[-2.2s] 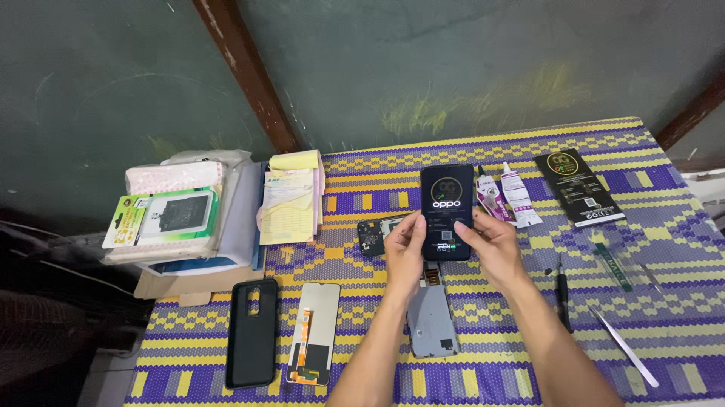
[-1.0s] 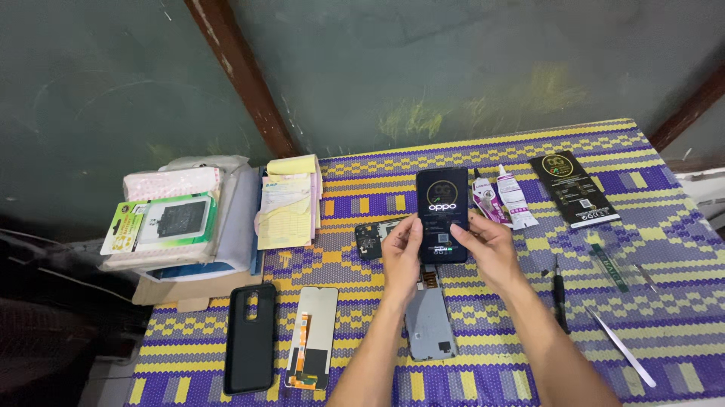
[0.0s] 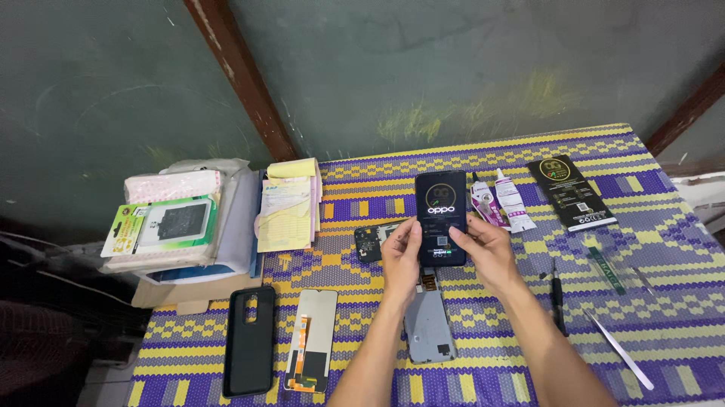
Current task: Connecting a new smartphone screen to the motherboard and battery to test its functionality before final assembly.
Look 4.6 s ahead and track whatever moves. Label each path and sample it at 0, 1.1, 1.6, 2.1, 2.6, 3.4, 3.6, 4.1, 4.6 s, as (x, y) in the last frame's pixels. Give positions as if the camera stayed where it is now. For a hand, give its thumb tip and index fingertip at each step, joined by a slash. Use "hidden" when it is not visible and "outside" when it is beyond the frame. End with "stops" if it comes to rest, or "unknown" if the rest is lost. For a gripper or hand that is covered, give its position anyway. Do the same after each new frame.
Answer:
left hand: (423, 228)/(426, 219) (423, 228)/(425, 220) (420, 227)/(425, 221) (413, 224)/(421, 240) (409, 224)/(413, 247) (416, 227)/(421, 219) stops
right hand: (449, 235)/(449, 215) (450, 234)/(450, 215) (448, 235)/(449, 214) (444, 242)/(442, 223) (439, 248)/(439, 226) (445, 237)/(444, 219) stops

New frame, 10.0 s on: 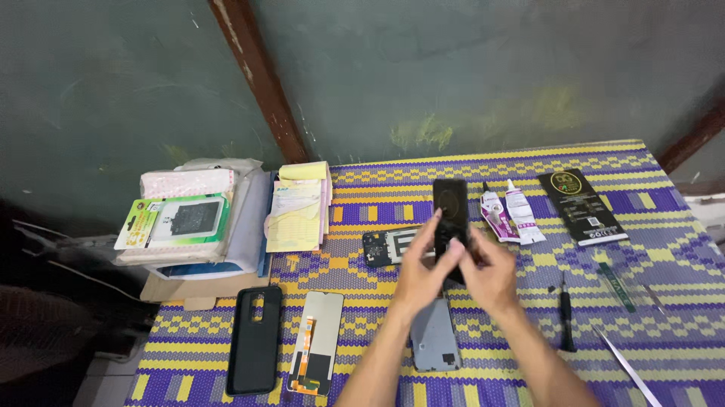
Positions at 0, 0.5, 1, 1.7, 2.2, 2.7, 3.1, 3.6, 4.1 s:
open smartphone with new screen: (451, 228) (430, 232) (454, 245) (457, 248) (426, 235) stops
silver phone battery with yellow edge: hidden (433, 245) (452, 261) (455, 262) (430, 247) (433, 249) (437, 254) (461, 253) (486, 237)
left hand: (465, 247)/(446, 215) (435, 243)/(435, 233) (463, 263)/(461, 247) (475, 271)/(472, 254) (400, 226)/(437, 232) (443, 247)/(436, 236) (450, 251)/(442, 242) (446, 254)/(436, 246) (425, 234)/(440, 232)
right hand: (460, 252)/(460, 234) (465, 249)/(461, 240) (473, 239)/(476, 234) (473, 244)/(476, 244) (444, 257)/(458, 253) (457, 249)/(461, 252) (451, 256)/(447, 251) (466, 257)/(459, 247) (490, 237)/(487, 228)

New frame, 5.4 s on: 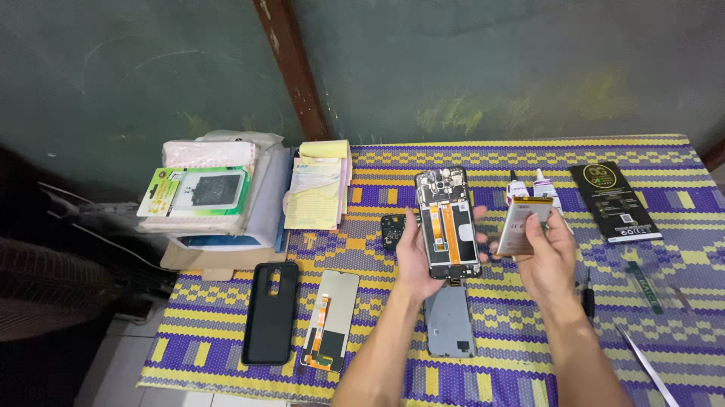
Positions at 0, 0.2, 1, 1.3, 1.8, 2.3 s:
open smartphone with new screen: (447, 223) (447, 228) (431, 212) (424, 207) (356, 267) (341, 310)
silver phone battery with yellow edge: (523, 226) (524, 229) (616, 228) (662, 261) (632, 274) (602, 270)
left hand: (412, 204)/(467, 205) (409, 207)/(467, 214) (439, 221)/(441, 202) (438, 220)/(421, 200) (367, 278)/(343, 252) (352, 317)/(329, 279)
right hand: (535, 220)/(527, 217) (540, 218)/(528, 215) (634, 223)/(628, 223) (683, 252)/(674, 269) (643, 266)/(632, 264) (605, 261)/(607, 259)

